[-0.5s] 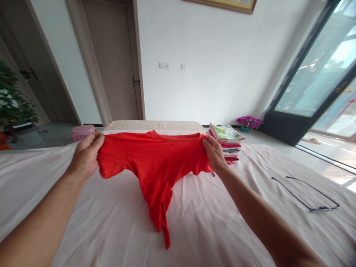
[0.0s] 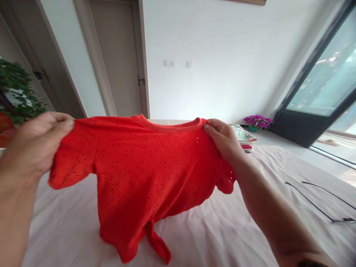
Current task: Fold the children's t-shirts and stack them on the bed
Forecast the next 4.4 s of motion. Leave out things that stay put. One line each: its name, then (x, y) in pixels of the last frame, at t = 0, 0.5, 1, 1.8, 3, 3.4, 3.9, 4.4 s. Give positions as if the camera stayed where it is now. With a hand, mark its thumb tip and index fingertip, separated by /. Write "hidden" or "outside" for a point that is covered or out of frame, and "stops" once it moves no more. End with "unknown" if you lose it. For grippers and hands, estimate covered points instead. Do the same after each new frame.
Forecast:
red children's t-shirt: (149, 172) (152, 168) (151, 172) (151, 182) (155, 181) (156, 181) (155, 181) (153, 182)
right hand: (204, 127)/(201, 128) (178, 136)/(177, 134) (187, 193)/(176, 193) (186, 166)/(179, 166) (186, 149)/(187, 148) (199, 151)/(199, 146) (189, 157)/(188, 153) (158, 152)/(156, 153)

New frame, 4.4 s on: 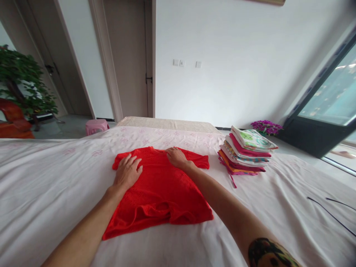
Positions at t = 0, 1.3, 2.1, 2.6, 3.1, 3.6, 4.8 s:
left hand: (141, 166)/(141, 159) (146, 185)/(146, 172) (140, 201)/(143, 186) (125, 189)/(126, 194) (161, 216)/(161, 216) (147, 196)/(149, 191) (143, 192)/(145, 189)
right hand: (168, 154)/(165, 154) (179, 173)/(181, 162) (183, 188)/(182, 175) (185, 188)/(183, 176) (187, 188)/(183, 179) (186, 191)/(185, 193) (163, 237)/(154, 227)

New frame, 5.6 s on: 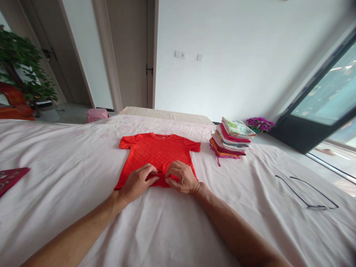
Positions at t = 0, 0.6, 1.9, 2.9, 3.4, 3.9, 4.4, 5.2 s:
left hand: (157, 176)/(156, 175) (154, 183)/(153, 183) (155, 190)/(156, 193) (154, 191)/(154, 193) (154, 184)/(155, 183) (149, 186)/(151, 189) (144, 172)/(138, 177) (138, 186)/(142, 185)
right hand: (167, 180)/(167, 179) (170, 175)/(167, 177) (171, 178)/(165, 177) (193, 184)/(191, 188) (186, 181)/(183, 183) (189, 184)/(182, 186) (179, 184)/(172, 186) (178, 184)/(172, 185)

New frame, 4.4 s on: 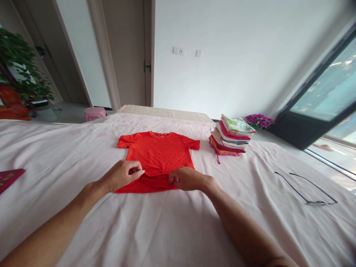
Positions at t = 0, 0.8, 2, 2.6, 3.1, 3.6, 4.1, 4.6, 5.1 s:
left hand: (143, 172)/(137, 176) (137, 186)/(141, 185) (146, 181)/(137, 186) (144, 187)/(144, 182) (145, 180)/(143, 178) (142, 166)/(141, 169) (138, 167)/(136, 156) (135, 165)/(133, 154) (133, 163)/(132, 153)
right hand: (179, 183)/(172, 185) (177, 182)/(171, 184) (173, 184)/(166, 185) (173, 181)/(168, 184) (167, 172)/(165, 160) (175, 165)/(175, 155) (176, 164)/(178, 154) (178, 162)/(181, 153) (179, 162)/(180, 153)

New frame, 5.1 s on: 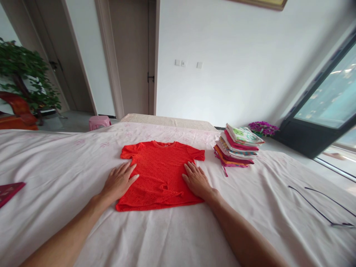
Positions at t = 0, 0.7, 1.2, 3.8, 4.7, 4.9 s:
left hand: (136, 176)/(135, 165) (129, 168)/(126, 171) (131, 168)/(125, 173) unknown

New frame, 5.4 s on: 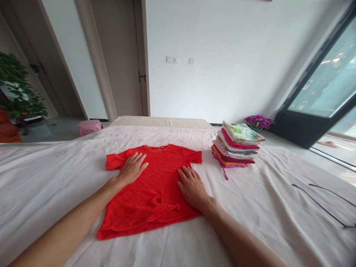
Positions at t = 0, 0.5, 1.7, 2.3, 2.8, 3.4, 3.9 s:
left hand: (146, 164)/(144, 155) (138, 189)/(142, 173) (130, 196)/(135, 180) (130, 195)/(134, 179) (130, 194)/(134, 180) (112, 178)/(122, 172) (114, 159)/(108, 160)
right hand: (180, 182)/(179, 170) (180, 182)/(179, 170) (180, 182)/(179, 171) (175, 190)/(169, 176) (172, 192)/(168, 176) (165, 175)/(166, 176) (169, 172)/(170, 175)

